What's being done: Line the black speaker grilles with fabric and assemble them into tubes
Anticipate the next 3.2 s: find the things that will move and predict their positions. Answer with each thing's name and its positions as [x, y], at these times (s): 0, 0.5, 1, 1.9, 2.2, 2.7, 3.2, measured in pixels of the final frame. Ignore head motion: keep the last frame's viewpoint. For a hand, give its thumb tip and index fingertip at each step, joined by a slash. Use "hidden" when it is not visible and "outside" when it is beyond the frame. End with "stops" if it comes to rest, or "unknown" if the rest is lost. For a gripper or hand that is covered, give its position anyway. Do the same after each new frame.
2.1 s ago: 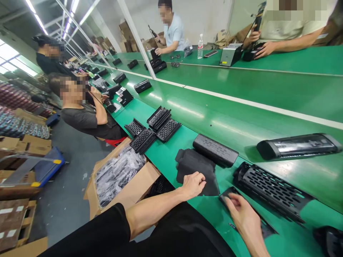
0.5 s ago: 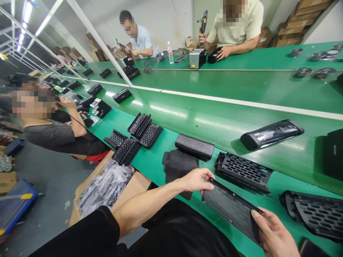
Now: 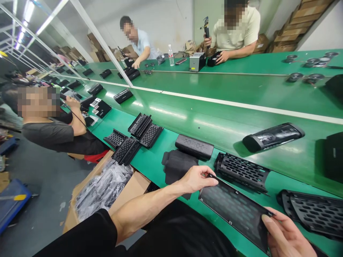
black perforated speaker grille: [236, 211] [235, 209] [236, 208] [237, 206] [237, 203] [236, 203] [236, 199]
black fabric liner: [235, 212] [234, 210] [235, 209] [236, 206] [236, 204] [235, 204] [235, 199]
left hand: [221, 184]/[215, 180] [216, 184]/[214, 177] [213, 184]/[215, 173] [213, 180]/[216, 169] [215, 181]/[217, 169] [215, 179]/[217, 170] [215, 174]/[214, 168]
right hand: [261, 214]/[264, 209] [260, 216]/[264, 211] [264, 217]/[267, 210] [266, 214]/[269, 206] [267, 214]/[269, 206] [267, 211]/[267, 206] [264, 206]/[264, 202]

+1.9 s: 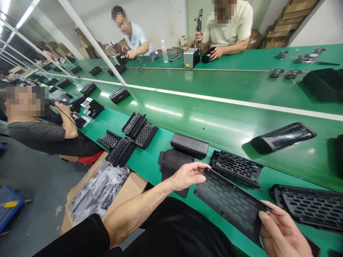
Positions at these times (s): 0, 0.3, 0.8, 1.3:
black perforated speaker grille: [231, 204] [231, 202] [231, 201] [231, 197]
black fabric liner: [230, 205] [230, 202] [230, 202] [230, 197]
right hand: [259, 211]/[262, 202] [260, 210]/[262, 202] [260, 207]/[260, 202] [257, 203]/[258, 198]

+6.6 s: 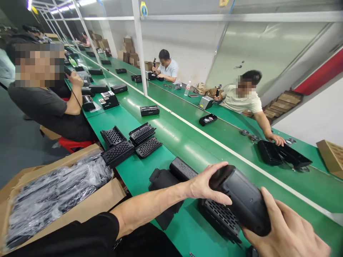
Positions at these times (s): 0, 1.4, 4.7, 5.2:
black speaker body: [242, 198] [222, 242] hidden hidden
left hand: [231, 208]/[226, 163] [212, 201]/[207, 191] [161, 212]/[159, 214] [166, 206]/[165, 206]
right hand: [248, 218]/[262, 191] [248, 256]/[239, 244] unknown

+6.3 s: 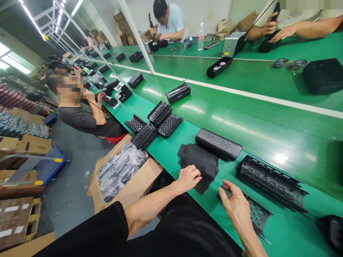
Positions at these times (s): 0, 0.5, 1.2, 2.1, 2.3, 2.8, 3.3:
black perforated speaker grille: [245, 207] [246, 204] [241, 209] [249, 219] [249, 221] [249, 222] [250, 219]
black fabric liner: [199, 168] [225, 204] [241, 206] [248, 220] [249, 222] [248, 223] [250, 220]
left hand: [201, 178]/[199, 177] [216, 196]/[223, 195] [231, 185]/[230, 186] [231, 186]/[228, 180] [231, 186]/[229, 181] [229, 185]/[228, 179] [229, 182]/[229, 177]
right hand: [221, 188]/[223, 181] [226, 203]/[229, 208] [261, 209]/[267, 212] [281, 228]/[281, 224] [284, 233]/[283, 226] [285, 234]/[283, 225] [287, 236]/[289, 225]

